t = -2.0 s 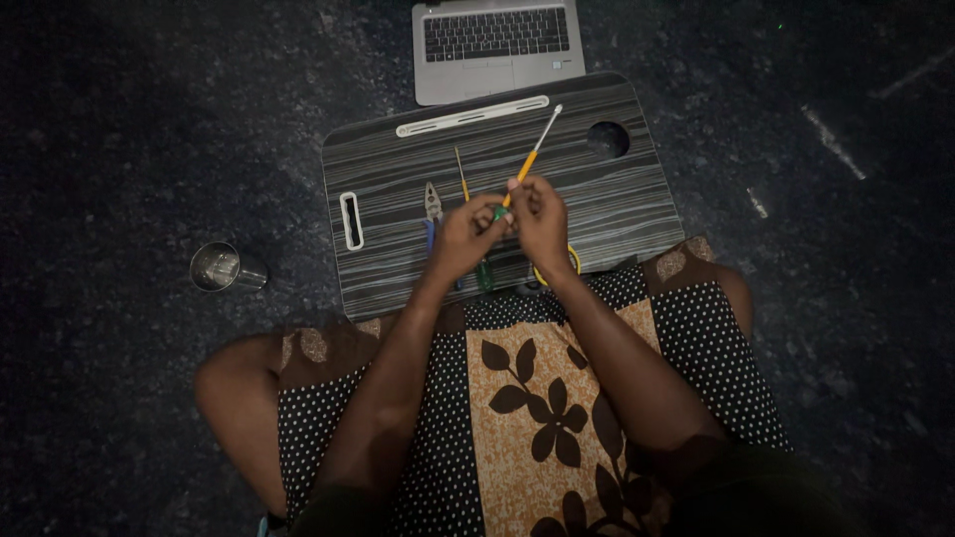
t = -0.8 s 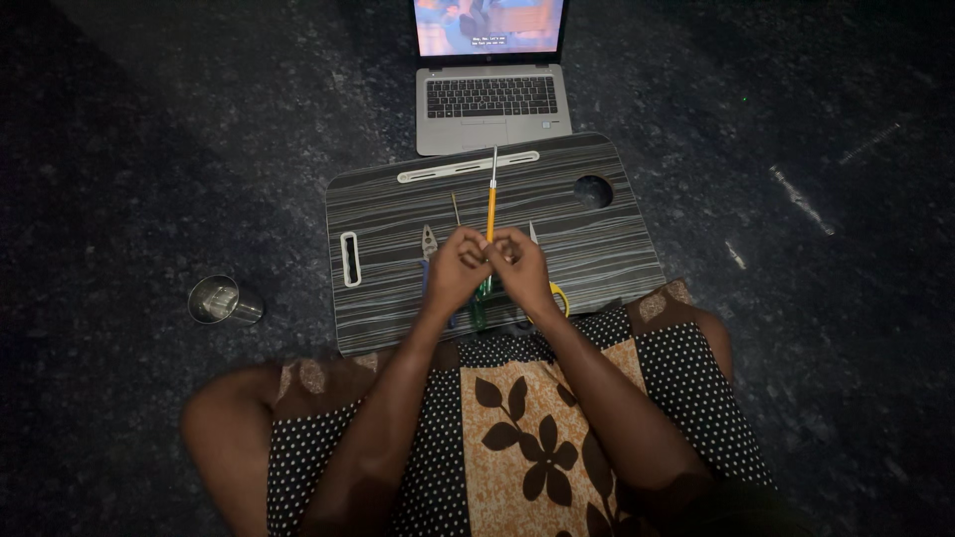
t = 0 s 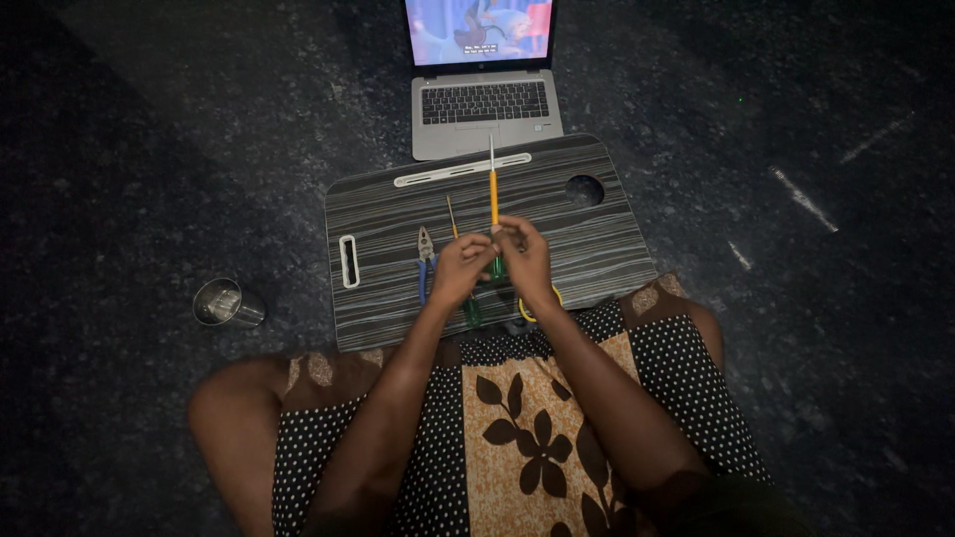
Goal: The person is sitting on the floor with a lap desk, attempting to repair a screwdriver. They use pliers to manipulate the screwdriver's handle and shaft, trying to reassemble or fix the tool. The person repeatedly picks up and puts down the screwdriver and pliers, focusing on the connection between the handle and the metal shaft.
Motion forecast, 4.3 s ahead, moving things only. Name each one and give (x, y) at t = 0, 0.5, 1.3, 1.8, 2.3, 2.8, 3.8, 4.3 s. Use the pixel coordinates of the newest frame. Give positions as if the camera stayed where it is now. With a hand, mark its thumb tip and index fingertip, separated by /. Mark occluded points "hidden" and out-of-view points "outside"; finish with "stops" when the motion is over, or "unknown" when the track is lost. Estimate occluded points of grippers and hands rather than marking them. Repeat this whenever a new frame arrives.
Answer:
large screwdriver with green handle and yellow-sleeved shaft: (494, 206) (495, 202) (496, 203) (497, 185) (485, 252) (455, 229) stops
left hand: (496, 249)/(495, 244) (486, 245)/(482, 234) (493, 250)/(484, 238) (468, 221)/(484, 227) (488, 235)/(490, 248) (454, 217)/(458, 217) (439, 212)/(447, 213) (450, 215)/(453, 207)
right hand: (496, 233)/(495, 222) (482, 239)/(488, 230) (485, 235)/(488, 230) (492, 225)/(496, 212) (480, 238)/(477, 209) (471, 241)/(467, 248) (468, 243)/(475, 268) (465, 247)/(469, 270)

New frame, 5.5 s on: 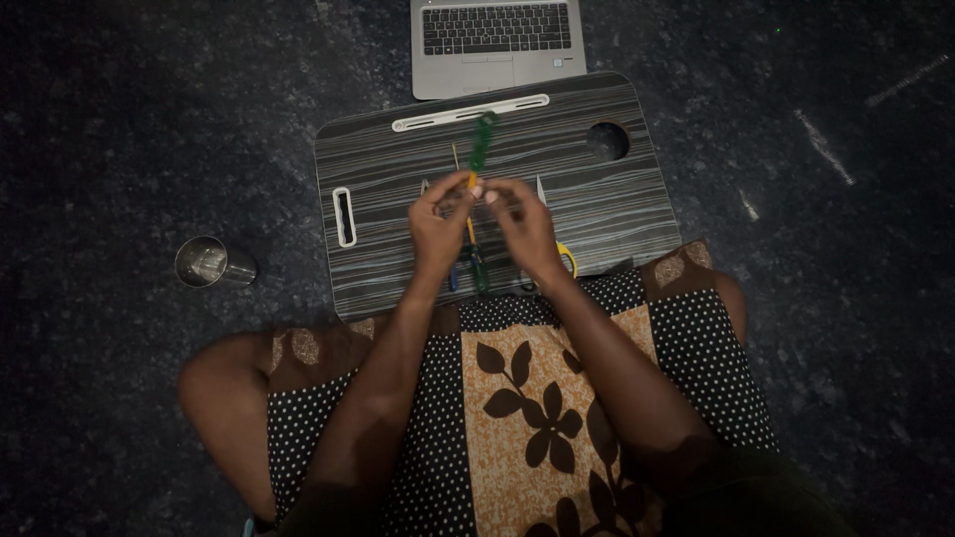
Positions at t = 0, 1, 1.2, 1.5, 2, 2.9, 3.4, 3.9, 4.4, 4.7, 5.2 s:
large screwdriver with green handle and yellow-sleeved shaft: (475, 179) (540, 185) (536, 182) (515, 174) (482, 168) (474, 178) (479, 169) (478, 170) (471, 189) (483, 203) (512, 188)
left hand: (476, 191)/(472, 172) (501, 209)/(502, 207) (490, 200)/(495, 196) (468, 182)/(474, 180) (432, 167)/(438, 168) (475, 191)/(471, 170) (489, 196)/(486, 188) (493, 202)/(492, 192) (472, 190)/(472, 173) (473, 192)/(476, 174) (475, 188)/(483, 182)
right hand: (490, 200)/(485, 189) (582, 157)/(558, 162) (572, 160)/(551, 163) (566, 160)/(543, 162) (544, 162)/(534, 169) (466, 231)/(463, 234) (479, 220)/(476, 202) (482, 212)/(480, 203) (505, 180)/(488, 198) (482, 205)/(470, 220) (509, 182)/(495, 196)

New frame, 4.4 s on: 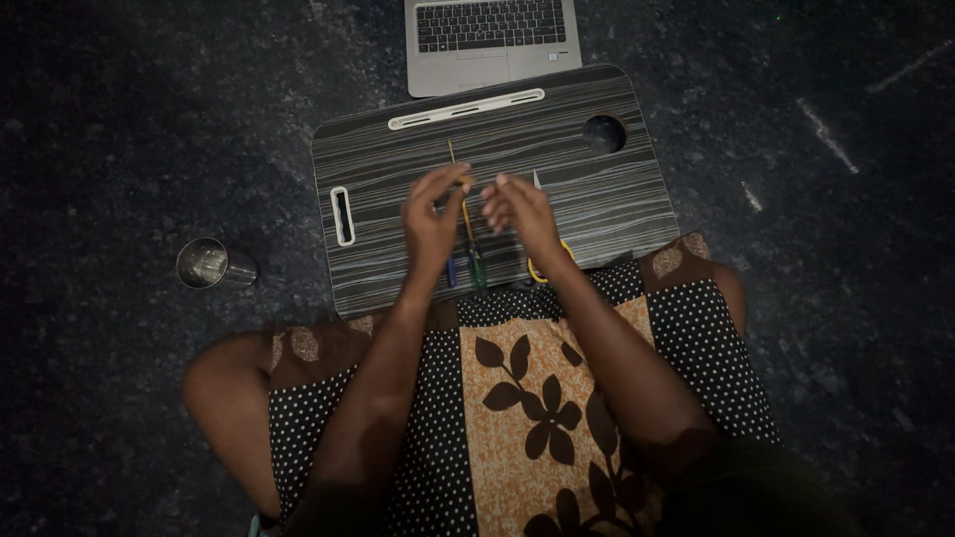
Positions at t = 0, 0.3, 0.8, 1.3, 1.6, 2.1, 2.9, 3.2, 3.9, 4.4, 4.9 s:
large screwdriver with green handle and yellow-sleeved shaft: (467, 185) (479, 200) (508, 184) (497, 194) (497, 193) (503, 199) (512, 202) (515, 184) (511, 188) (516, 186) (518, 198)
left hand: (468, 186)/(468, 169) (469, 188)/(472, 170) (472, 184)/(480, 178) (476, 183)/(495, 196) (504, 205)/(518, 215) (507, 211)/(508, 196) (507, 214)/(511, 208) (503, 207)/(510, 202) (500, 204)/(500, 190) (498, 203)/(508, 204) (502, 216)/(507, 221)
right hand: (501, 175)/(485, 194) (479, 201)/(467, 217) (506, 178)/(492, 192) (486, 193)/(484, 173) (508, 188)/(495, 166) (523, 170)/(516, 181) (538, 168)/(524, 178) (502, 180)/(492, 187) (501, 191)/(494, 203) (513, 185)/(500, 200) (516, 191)/(503, 207)

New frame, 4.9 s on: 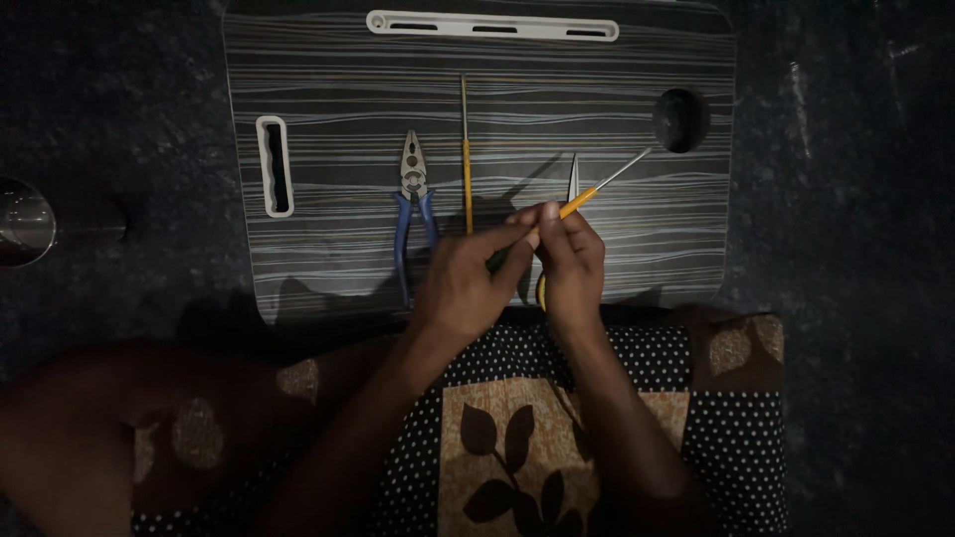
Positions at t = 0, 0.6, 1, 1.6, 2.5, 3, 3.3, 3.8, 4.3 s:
large screwdriver with green handle and yellow-sleeved shaft: (555, 218) (544, 227) (523, 234) (526, 232) (525, 223) stops
left hand: (527, 245)/(526, 240) (540, 261)/(517, 246) (505, 259)/(498, 242) (523, 258)/(508, 260) (521, 251)/(510, 253) (518, 238)/(517, 242) stops
right hand: (556, 208)/(525, 219) (604, 184)/(578, 203) (578, 187)/(560, 213) (583, 184)/(560, 203) (573, 184)/(541, 201) (558, 184)/(535, 201) (550, 186)/(531, 203) (545, 188)/(522, 205) (544, 189)/(521, 206)

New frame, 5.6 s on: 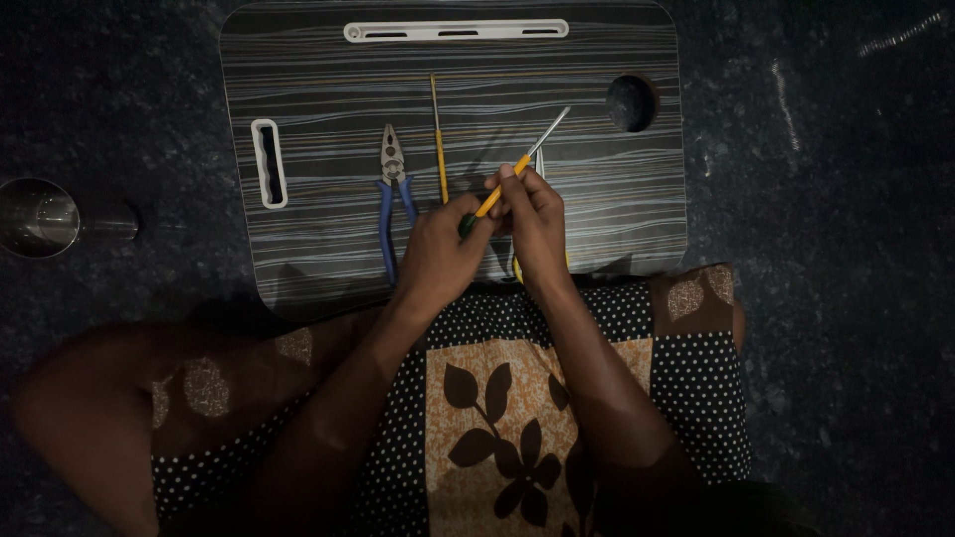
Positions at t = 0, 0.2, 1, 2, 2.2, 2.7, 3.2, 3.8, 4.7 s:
large screwdriver with green handle and yellow-sleeved shaft: (491, 200) (491, 199) (492, 200) (493, 196) (491, 196) (490, 194) (489, 187) (500, 185) (486, 168)
left hand: (491, 218)/(486, 225) (489, 218)/(487, 223) (489, 215)/(486, 222) (488, 217)/(487, 221) (487, 216)/(490, 220) (486, 214)/(488, 221) (484, 210)/(486, 215) (498, 211)/(502, 215) (480, 198)/(490, 158)
right hand: (508, 170)/(488, 188) (508, 170)/(488, 188) (505, 170)/(487, 188) (503, 170)/(487, 186) (507, 168)/(487, 180) (507, 168)/(486, 181) (505, 169)/(485, 183) (510, 177)/(560, 118) (489, 182)/(492, 182)

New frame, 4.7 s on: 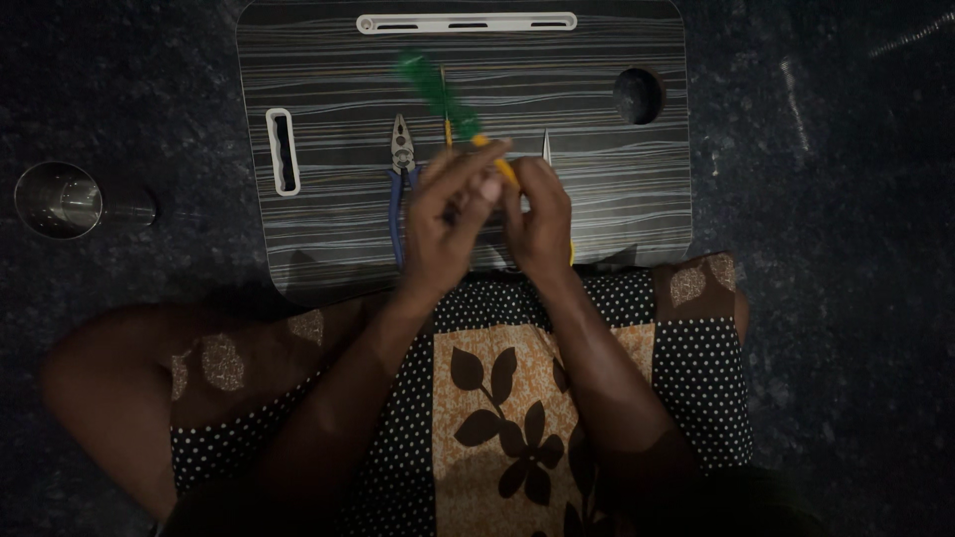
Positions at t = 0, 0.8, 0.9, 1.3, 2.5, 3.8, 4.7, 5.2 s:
large screwdriver with green handle and yellow-sleeved shaft: (495, 160) (449, 159) (446, 162) (455, 176) (453, 180) (451, 174) (456, 179) (509, 157)
left hand: (490, 186)/(499, 149) (464, 163)/(401, 110) (457, 163)/(372, 106) (463, 163)/(440, 109) (449, 152)/(445, 117) (427, 144)/(439, 119) (462, 151)/(437, 120) (466, 154)/(487, 150)
right hand: (498, 174)/(501, 174) (472, 183)/(468, 185) (466, 190)/(458, 192) (462, 208)/(449, 193) (458, 211)/(454, 208) (456, 200)/(451, 215) (460, 209)/(460, 220) (492, 171)/(490, 162)

